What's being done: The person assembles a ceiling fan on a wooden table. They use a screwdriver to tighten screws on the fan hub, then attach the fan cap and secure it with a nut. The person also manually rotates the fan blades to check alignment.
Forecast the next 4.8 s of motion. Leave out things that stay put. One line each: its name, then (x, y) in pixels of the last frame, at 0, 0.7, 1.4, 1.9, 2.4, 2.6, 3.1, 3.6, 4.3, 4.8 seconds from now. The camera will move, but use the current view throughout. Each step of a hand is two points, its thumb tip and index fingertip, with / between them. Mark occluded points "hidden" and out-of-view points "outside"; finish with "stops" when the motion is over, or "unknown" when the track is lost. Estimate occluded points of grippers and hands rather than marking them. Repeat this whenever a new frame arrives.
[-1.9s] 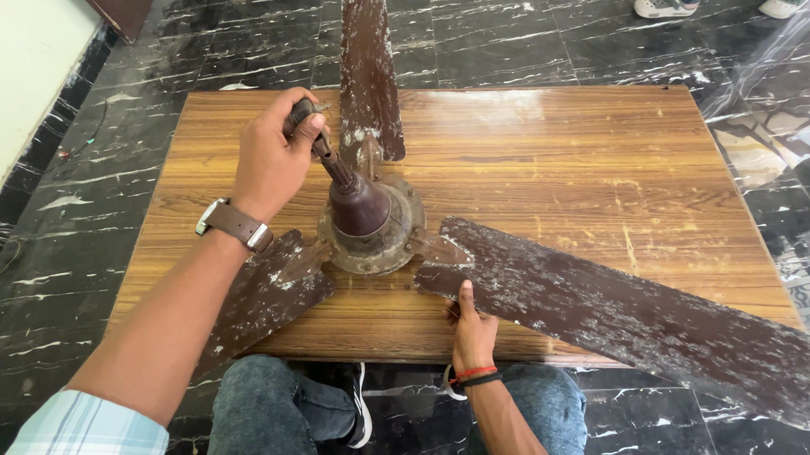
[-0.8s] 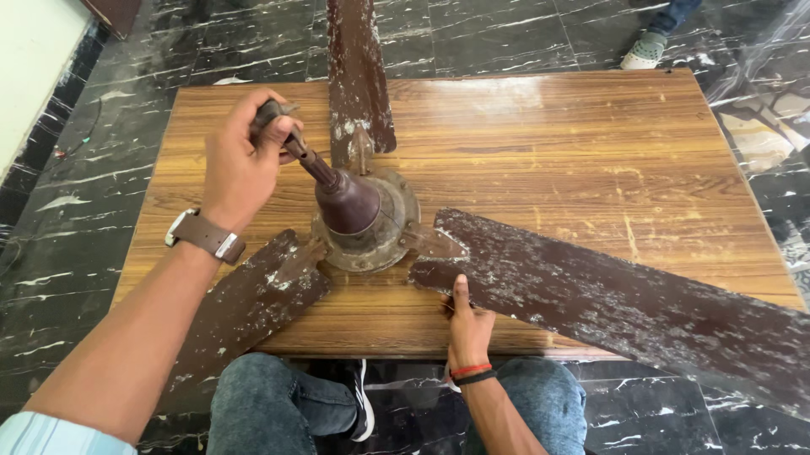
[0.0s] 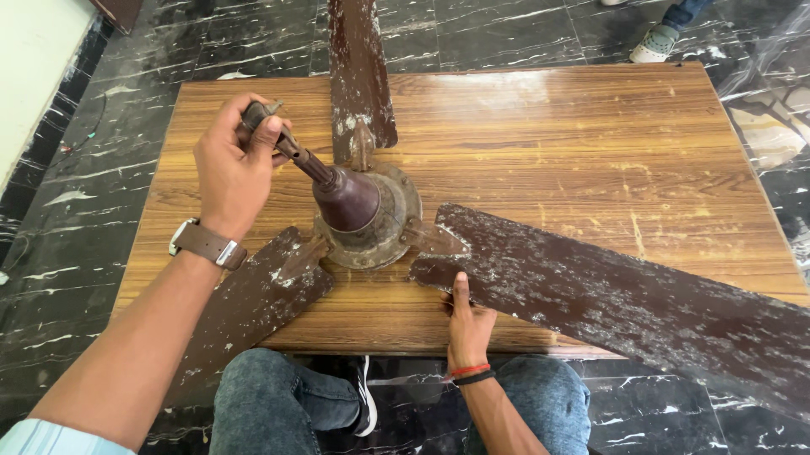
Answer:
brown three-blade ceiling fan: (366, 219) (377, 230) (362, 242) (364, 242) (356, 234) (356, 234) (356, 234) (334, 232) (320, 232) (331, 229)
metal bolt: hidden hidden (473, 296) (451, 298) (424, 299) (401, 302) (382, 251) (358, 188) stops
left hand: (280, 118)/(274, 105) (337, 120)/(335, 112) (335, 125)/(323, 108) (338, 130)/(326, 116) (319, 199)/(309, 170) (358, 314)/(363, 274) (310, 277)/(316, 273) (349, 178)/(341, 177) stops
right hand: (461, 276)/(454, 282) (489, 270)/(480, 284) (509, 287)/(505, 282) (461, 308)/(470, 304) (425, 304)/(426, 298) (407, 309)/(406, 302) (362, 226)/(374, 214) (279, 133)/(290, 108) (282, 128)/(284, 99) (401, 177)/(418, 170)

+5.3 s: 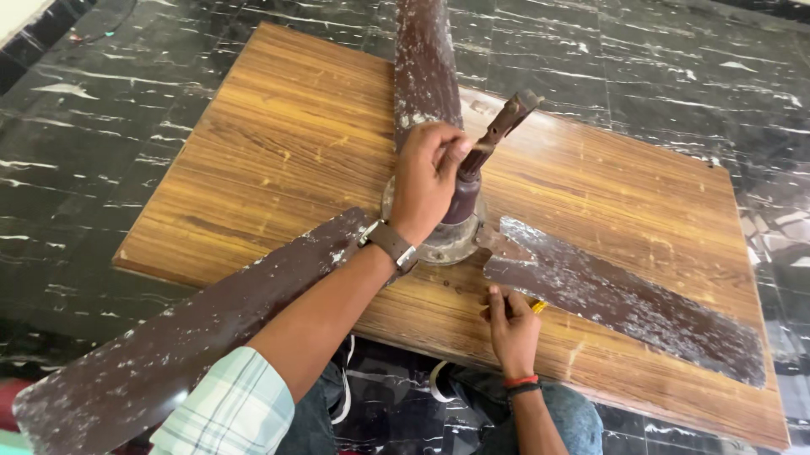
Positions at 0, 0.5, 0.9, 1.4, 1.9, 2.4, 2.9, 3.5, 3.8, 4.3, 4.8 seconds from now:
metal bolt: (476, 147) (483, 139) (490, 136) (488, 137) (494, 134) (493, 135) hidden hidden hidden hidden hidden
left hand: (467, 142)/(461, 138) (483, 144)/(478, 135) (494, 148)/(489, 136) (493, 147)/(485, 132) (498, 147)/(491, 130) (490, 140)/(491, 122) (484, 133)/(499, 126) (497, 132)/(504, 134) (544, 130)/(516, 115) (524, 123)/(509, 108) (531, 126)/(516, 117)
right hand: (493, 291)/(488, 294) (488, 291)/(482, 293) (485, 291)/(479, 298) (480, 293)/(474, 301) (478, 294)/(472, 298) (476, 294)/(471, 295) (475, 294)/(469, 292) (474, 294)/(468, 292) (474, 296)/(474, 296) (462, 298)/(465, 282) (455, 298)/(463, 297)

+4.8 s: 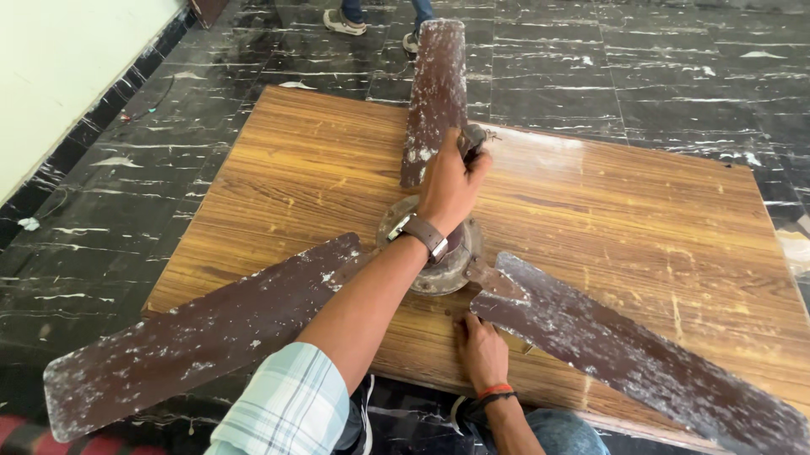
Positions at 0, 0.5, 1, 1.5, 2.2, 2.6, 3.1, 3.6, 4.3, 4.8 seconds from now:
brown three-blade ceiling fan: (433, 246) (443, 248) (452, 249) (453, 245) (446, 242) (438, 240) (434, 246) (431, 246) (449, 243) (473, 228)
small metal washer: hidden hidden (448, 316) (501, 161) (497, 165) hidden hidden hidden hidden hidden
small metal nut: hidden hidden hidden hidden hidden hidden hidden hidden (506, 220) (521, 185)
left hand: (486, 151)/(471, 145) (534, 106)/(495, 133) (506, 91)/(496, 140) (508, 105)/(499, 144) (505, 109)/(499, 143) (509, 109)/(496, 148) (500, 117)/(493, 155) (501, 122)/(495, 161) (517, 136)/(506, 163) (542, 142)/(532, 170)
right hand: (457, 324)/(466, 323) (452, 331)/(458, 325) (453, 322)/(449, 313) (509, 166)/(506, 157) (499, 174)/(489, 164) (491, 181)/(478, 168) (492, 227)/(476, 241) (449, 338)/(443, 311) (514, 234)/(515, 217) (525, 191)/(525, 175)

